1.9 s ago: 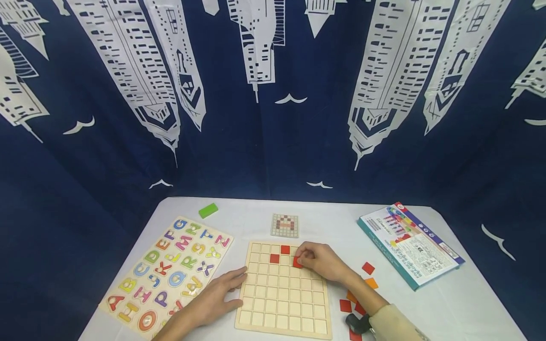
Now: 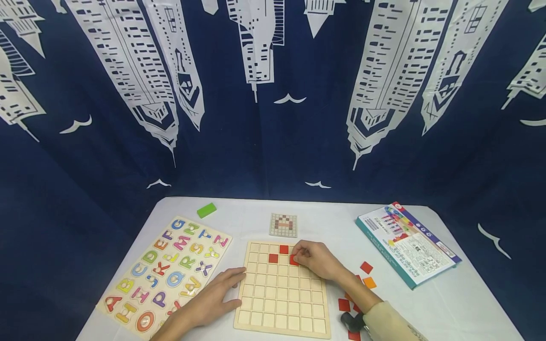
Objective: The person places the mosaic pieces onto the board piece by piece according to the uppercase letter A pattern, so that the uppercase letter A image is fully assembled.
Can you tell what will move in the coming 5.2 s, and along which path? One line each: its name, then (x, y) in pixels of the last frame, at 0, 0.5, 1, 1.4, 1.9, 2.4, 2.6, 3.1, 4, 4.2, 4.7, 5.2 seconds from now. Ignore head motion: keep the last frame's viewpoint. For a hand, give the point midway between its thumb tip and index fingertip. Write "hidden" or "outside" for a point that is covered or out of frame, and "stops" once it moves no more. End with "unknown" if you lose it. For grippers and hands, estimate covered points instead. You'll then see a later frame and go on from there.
right hand: (299, 258) (298, 257) (298, 257) (298, 257) (298, 256) (319, 250) (335, 252) (361, 260) (367, 268) stops

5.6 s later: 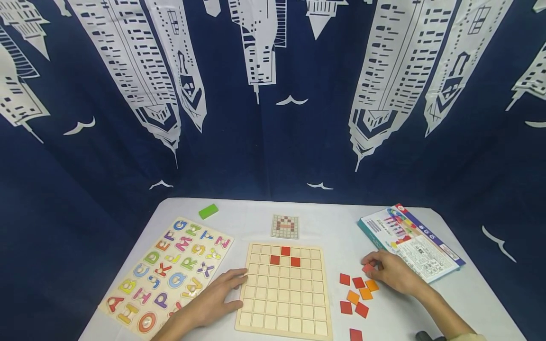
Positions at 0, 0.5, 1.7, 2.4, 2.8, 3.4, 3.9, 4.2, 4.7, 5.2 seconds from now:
red square mosaic tile: (369, 269) (368, 267) (345, 260) (326, 256) (318, 254) (309, 253) (300, 252) (294, 253) (285, 259) (273, 263)
right hand: (369, 270) (368, 270) (345, 259) (326, 255) (319, 252) (309, 250) (302, 251) (295, 251) (290, 257) (278, 259)

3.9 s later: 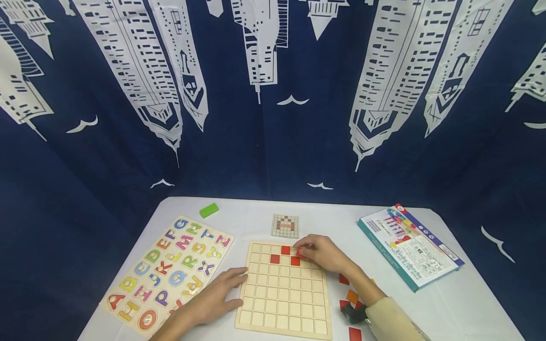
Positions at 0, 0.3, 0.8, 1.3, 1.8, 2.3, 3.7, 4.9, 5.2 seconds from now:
red square mosaic tile: (300, 251) (294, 252) (285, 258) (273, 261) (266, 265) (264, 267) stops
right hand: (302, 250) (295, 251) (290, 256) (278, 258) (271, 262) (268, 264) (268, 266) (287, 267) (305, 267)

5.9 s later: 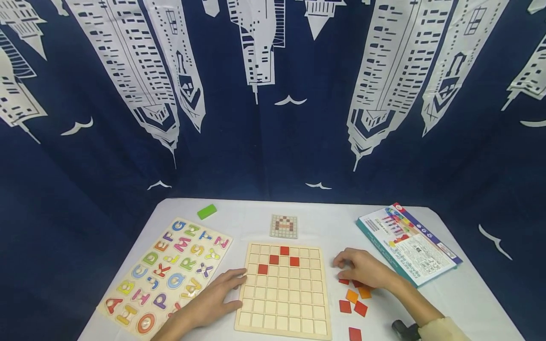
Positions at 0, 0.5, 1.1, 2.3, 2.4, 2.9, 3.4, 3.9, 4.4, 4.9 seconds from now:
red square mosaic tile: (344, 280) (343, 277) (342, 275) (341, 272) (340, 272) (336, 271) (323, 269) (311, 267) (303, 270) (292, 271)
right hand: (341, 271) (347, 277) (347, 276) (343, 271) (343, 271) (339, 268) (326, 265) (314, 264) (307, 265) (295, 267)

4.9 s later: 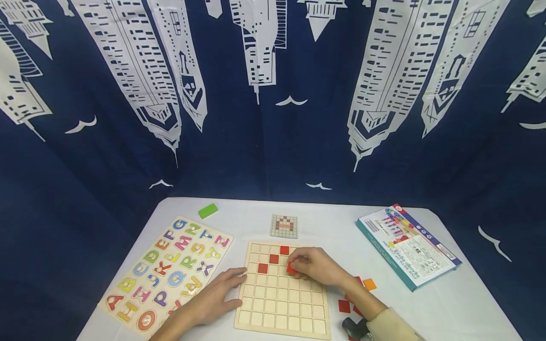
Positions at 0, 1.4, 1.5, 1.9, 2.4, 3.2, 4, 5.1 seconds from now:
red square mosaic tile: (292, 270) (263, 275) stops
right hand: (295, 266) (268, 273) (267, 273) (267, 277) (267, 278) (267, 278) (277, 270) (338, 267)

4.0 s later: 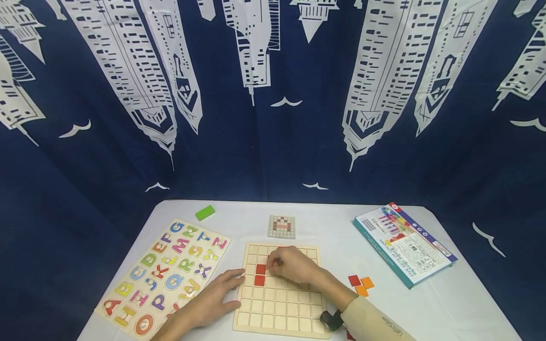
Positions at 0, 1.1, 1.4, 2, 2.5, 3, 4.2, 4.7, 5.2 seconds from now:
red square mosaic tile: (354, 280) (354, 280) (354, 280) (353, 280) (353, 279) (351, 278) (345, 275) (338, 272) (326, 268)
right hand: (275, 270) (335, 266) (345, 268) (358, 281) (357, 280) (355, 278) (348, 273) (341, 270) (329, 264)

